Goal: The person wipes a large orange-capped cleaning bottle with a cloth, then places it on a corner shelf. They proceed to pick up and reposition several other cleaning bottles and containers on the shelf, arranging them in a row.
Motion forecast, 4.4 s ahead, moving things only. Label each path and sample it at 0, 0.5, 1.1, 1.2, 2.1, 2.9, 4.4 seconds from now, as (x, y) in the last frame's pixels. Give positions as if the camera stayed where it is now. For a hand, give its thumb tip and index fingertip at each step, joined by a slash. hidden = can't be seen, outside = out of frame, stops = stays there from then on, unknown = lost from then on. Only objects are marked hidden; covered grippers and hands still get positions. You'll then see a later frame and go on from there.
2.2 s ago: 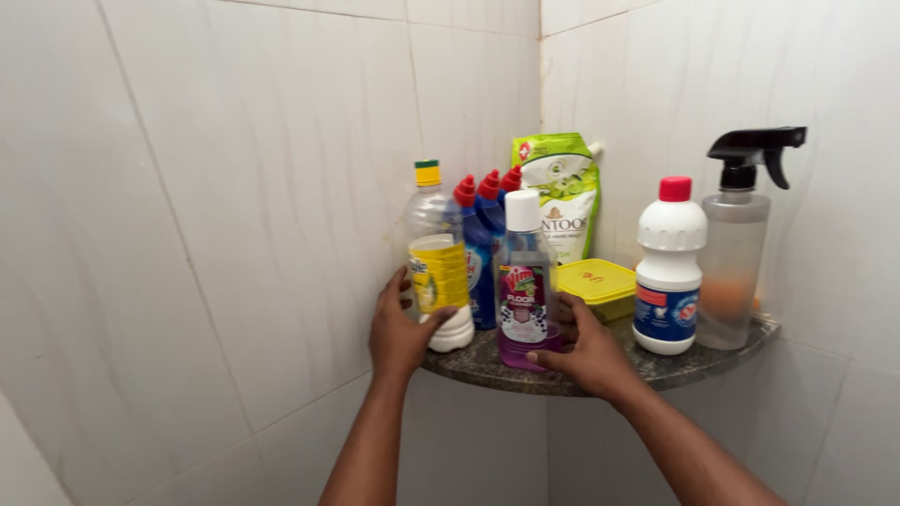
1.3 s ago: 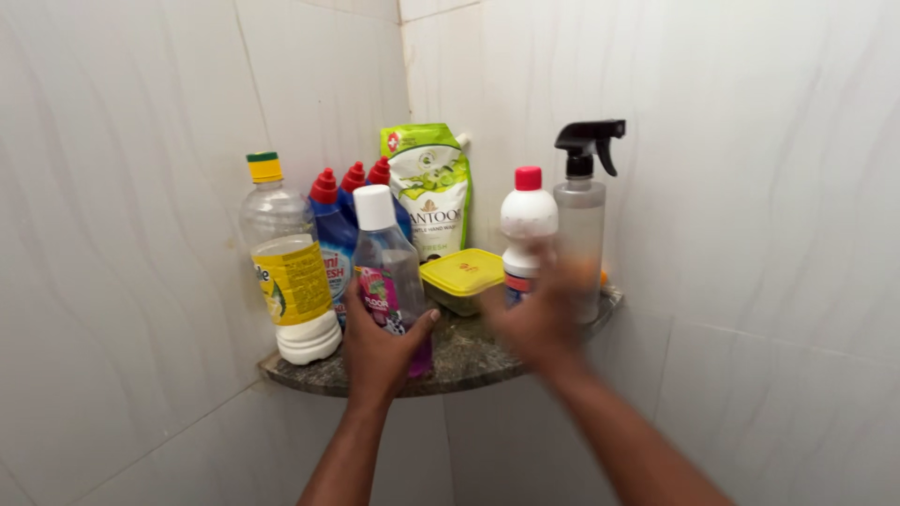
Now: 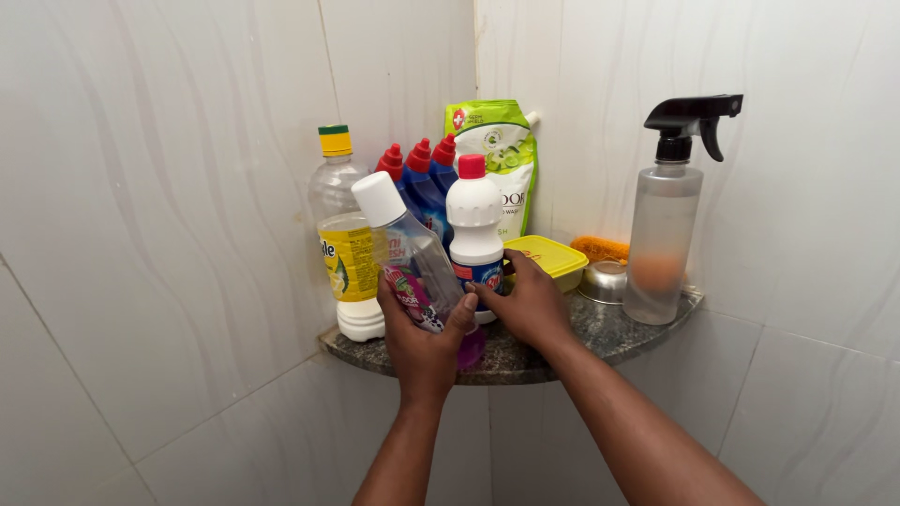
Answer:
purple floor cleaner bottle with white cap: (419, 274) (423, 272) (438, 278) (439, 280) (426, 269) (441, 271) (441, 271)
left hand: (473, 298)/(393, 264) (479, 301)/(395, 265) (499, 311)/(390, 255) (500, 313)/(391, 258) (468, 334)/(385, 281) (539, 319)/(529, 288) (469, 218)/(409, 145)
right hand: (472, 290)/(504, 255) (464, 282)/(499, 252) (495, 308)/(512, 292) (506, 325)/(517, 310) (521, 325)/(531, 309) (635, 286)/(695, 245) (475, 200)/(485, 140)

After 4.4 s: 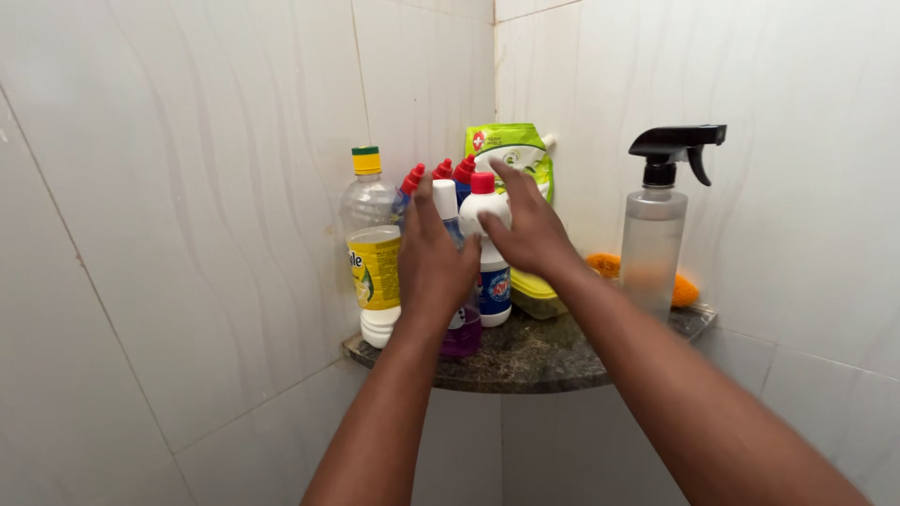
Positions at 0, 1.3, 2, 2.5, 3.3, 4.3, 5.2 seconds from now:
purple floor cleaner bottle with white cap: (453, 274) outside outside outside hidden hidden hidden
white bottle with red cap and blue label: (487, 253) outside outside outside hidden hidden hidden
clear bottle with yellow label: (375, 250) hidden hidden hidden (357, 251) (364, 259) (361, 263)
blue toilet cleaner bottle with red cap: (444, 204) (444, 204) (444, 204) (444, 204) (444, 204) (465, 229) (467, 222)
left hand: (478, 232)/(428, 169) outside outside outside (390, 290)/(307, 250) (394, 295)/(321, 265) (399, 305)/(320, 266)
right hand: (485, 218)/(495, 167) outside outside outside (468, 297)/(466, 257) (467, 259)/(482, 205) (440, 281)/(469, 235)

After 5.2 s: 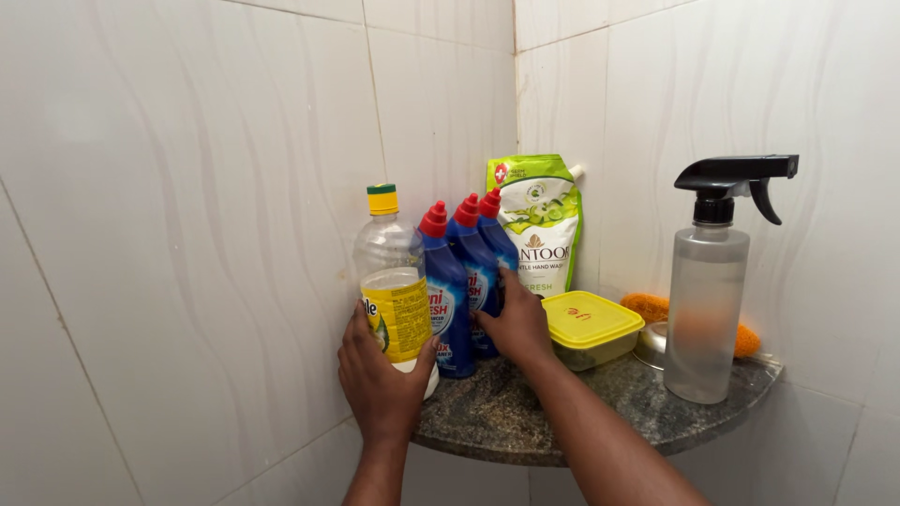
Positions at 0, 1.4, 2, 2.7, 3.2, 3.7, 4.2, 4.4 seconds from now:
clear bottle with yellow label: (394, 295) (390, 296) (403, 293) (400, 295) (428, 301) stops
blue toilet cleaner bottle with red cap: (443, 292) (446, 289) (451, 288) (449, 287) (482, 288) stops
blue toilet cleaner bottle with red cap: (477, 275) (474, 274) (477, 274) (477, 274) (510, 274) stops
blue toilet cleaner bottle with red cap: (499, 253) (498, 261) (499, 261) (499, 262) (530, 263) stops
left hand: (436, 341)/(358, 304) (432, 340)/(355, 305) (436, 340)/(370, 312) (426, 340)/(364, 321) (400, 348)/(362, 334) (591, 481)/(550, 435) outside outside
right hand: (474, 313)/(502, 266) (456, 350)/(497, 278) (464, 360)/(502, 280) (459, 342)/(499, 283) (510, 376)/(525, 313) outside/(748, 470) outside outside

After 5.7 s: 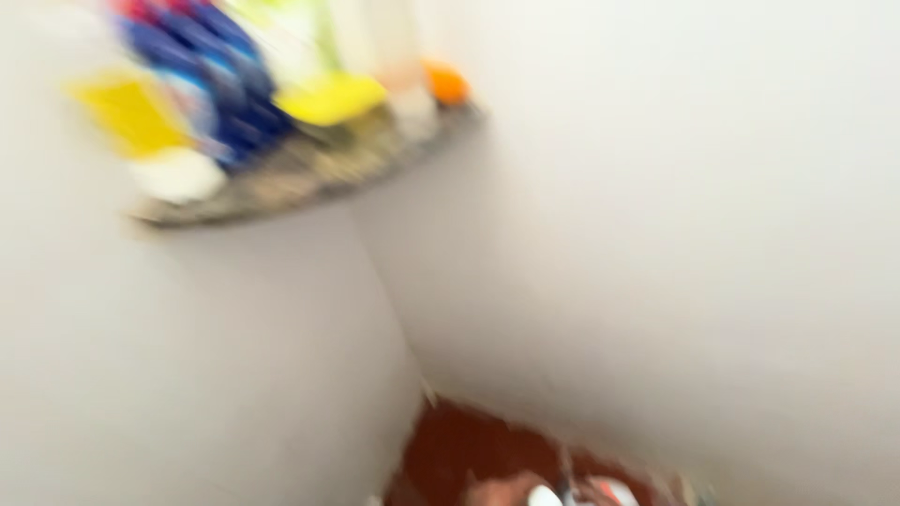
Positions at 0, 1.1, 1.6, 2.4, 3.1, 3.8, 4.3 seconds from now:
purple floor cleaner bottle with white cap: (543, 498) outside outside hidden hidden hidden hidden
white bottle with red cap and blue label: outside outside outside (628, 485) (255, 100) (212, 80) (219, 83)
plastic box with yellow lid: (333, 108) (333, 108) (333, 108) (333, 108) (320, 101) (305, 94) (311, 106)
left hand: (535, 488)/(535, 466) outside outside (519, 427)/(498, 367) (243, 107)/(217, 70) (225, 87)/(183, 65) (233, 100)/(196, 76)
right hand: (570, 495)/(572, 449) outside outside (624, 463)/(623, 429) (224, 13)/outside (286, 134)/(300, 101) (312, 129)/(318, 112)

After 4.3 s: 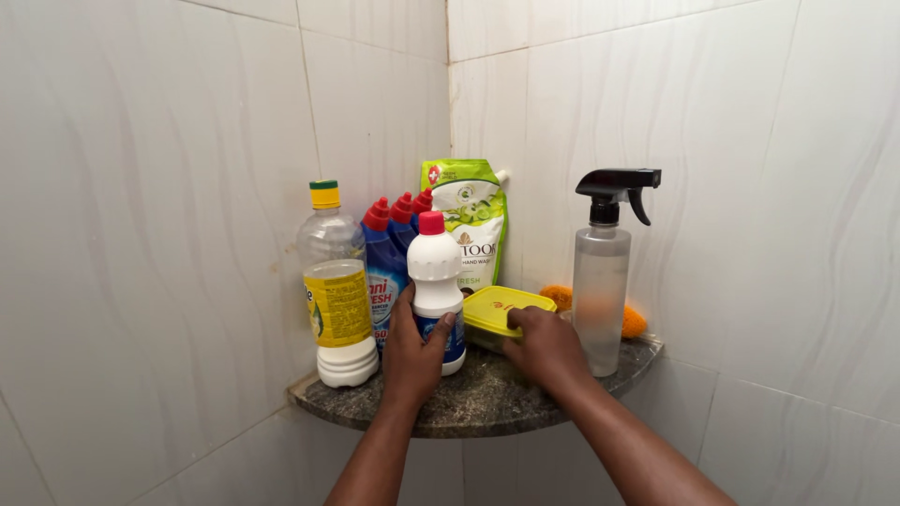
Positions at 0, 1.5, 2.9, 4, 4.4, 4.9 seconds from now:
white bottle with red cap and blue label: (436, 292) (441, 292) (476, 300) stops
plastic box with yellow lid: (503, 316) (509, 312) (539, 333) stops
left hand: (450, 315)/(414, 282) (449, 326)/(415, 282) (585, 449)/(581, 426) outside outside outside
right hand: (506, 344)/(513, 326) (475, 344)/(487, 313) (688, 438)/(688, 426) outside outside outside

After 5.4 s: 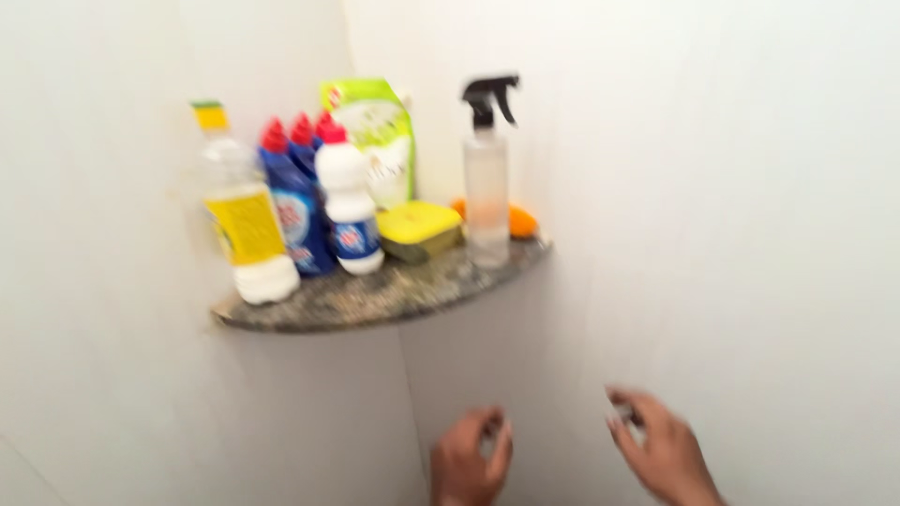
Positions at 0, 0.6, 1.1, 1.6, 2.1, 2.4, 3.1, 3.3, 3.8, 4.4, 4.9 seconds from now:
purple floor cleaner bottle with white cap: outside outside outside outside outside outside outside outside outside outside (551, 494)
translucent spray bottle with black trigger: (485, 176) (492, 179) (462, 183) (452, 180) (451, 177) (451, 167) stops
left hand: (506, 427)/(498, 414) (431, 226)/(423, 210) (448, 235)/(430, 204) (464, 249)/(435, 219) (466, 247)/(433, 224) (455, 231)/(416, 208) (564, 493)/(550, 469) outside outside outside (506, 470)/(481, 450)
right hand: (614, 420)/(618, 394) (490, 254)/(519, 205) (455, 258)/(490, 217) (472, 264)/(487, 246) (479, 265)/(489, 246) (490, 260)/(493, 241) (664, 465)/(671, 463) outside outside outside outside/(561, 467)

